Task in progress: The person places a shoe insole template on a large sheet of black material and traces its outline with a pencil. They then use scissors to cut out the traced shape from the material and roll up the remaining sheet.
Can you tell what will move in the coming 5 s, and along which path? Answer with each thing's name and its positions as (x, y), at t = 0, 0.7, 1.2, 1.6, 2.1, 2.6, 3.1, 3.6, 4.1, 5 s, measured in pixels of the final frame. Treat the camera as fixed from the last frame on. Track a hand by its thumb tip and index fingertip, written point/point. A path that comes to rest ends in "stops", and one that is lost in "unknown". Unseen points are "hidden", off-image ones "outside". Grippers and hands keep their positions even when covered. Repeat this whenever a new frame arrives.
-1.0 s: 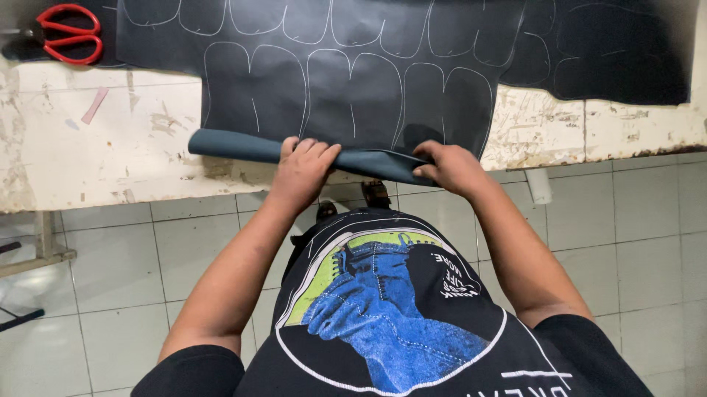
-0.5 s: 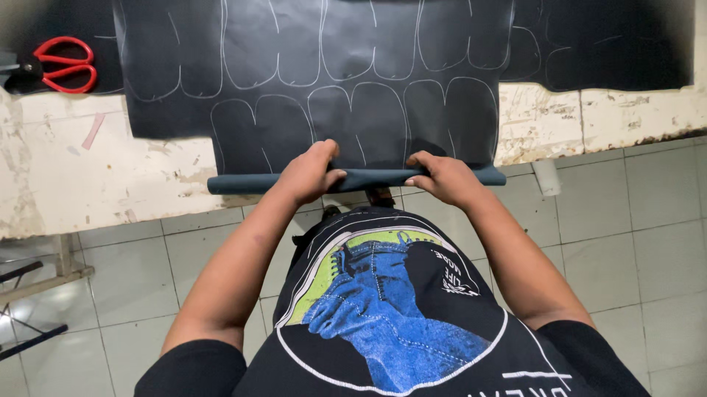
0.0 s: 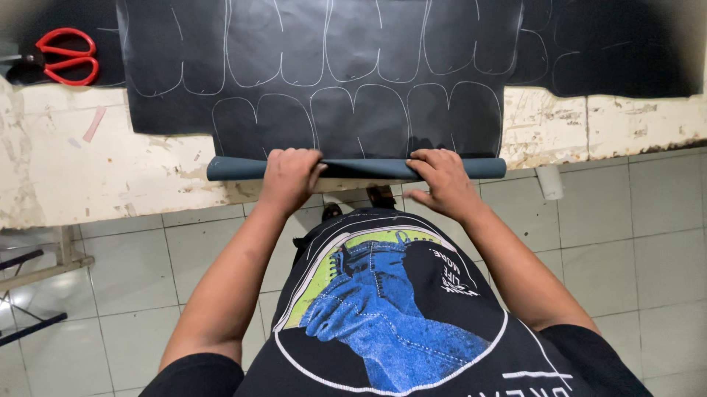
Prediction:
black sheet with traced outlines and blue-gray backing: (337, 94) (323, 64) (316, 66) (338, 83) (335, 49) (334, 23) (338, 0) (371, 80) (356, 68) (356, 57)
left hand: (325, 168)/(318, 158) (325, 141)/(317, 124) (288, 130)/(298, 119) (319, 166)/(320, 145) (296, 132)/(290, 103) (274, 105)/(267, 78) (240, 70)/(250, 60) (269, 194)/(277, 178) (263, 144)/(249, 131) (265, 154)/(269, 135)
right hand: (408, 192)/(411, 163) (416, 128)/(427, 108) (423, 131)/(413, 121) (447, 162)/(442, 141) (446, 120)/(447, 100) (447, 95)/(449, 77) (486, 60)/(478, 53) (521, 166)/(514, 151) (478, 126)/(493, 110) (484, 130)/(474, 117)

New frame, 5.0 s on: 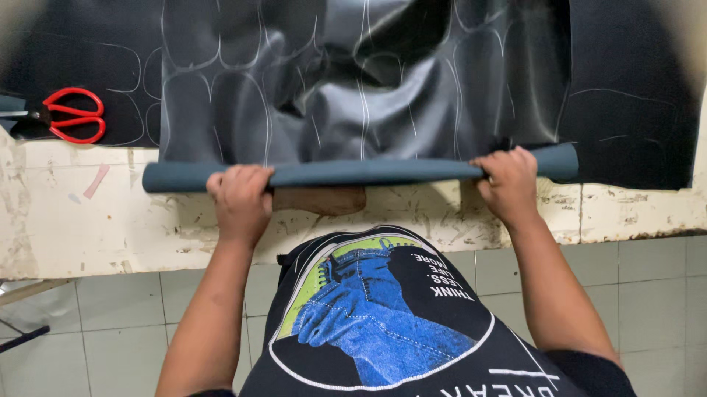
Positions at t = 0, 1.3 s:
black sheet with traced outlines and blue-gray backing: (362, 101) (333, 62)
left hand: (265, 190)/(270, 173) (306, 209)/(290, 179)
right hand: (483, 178)/(475, 165) outside

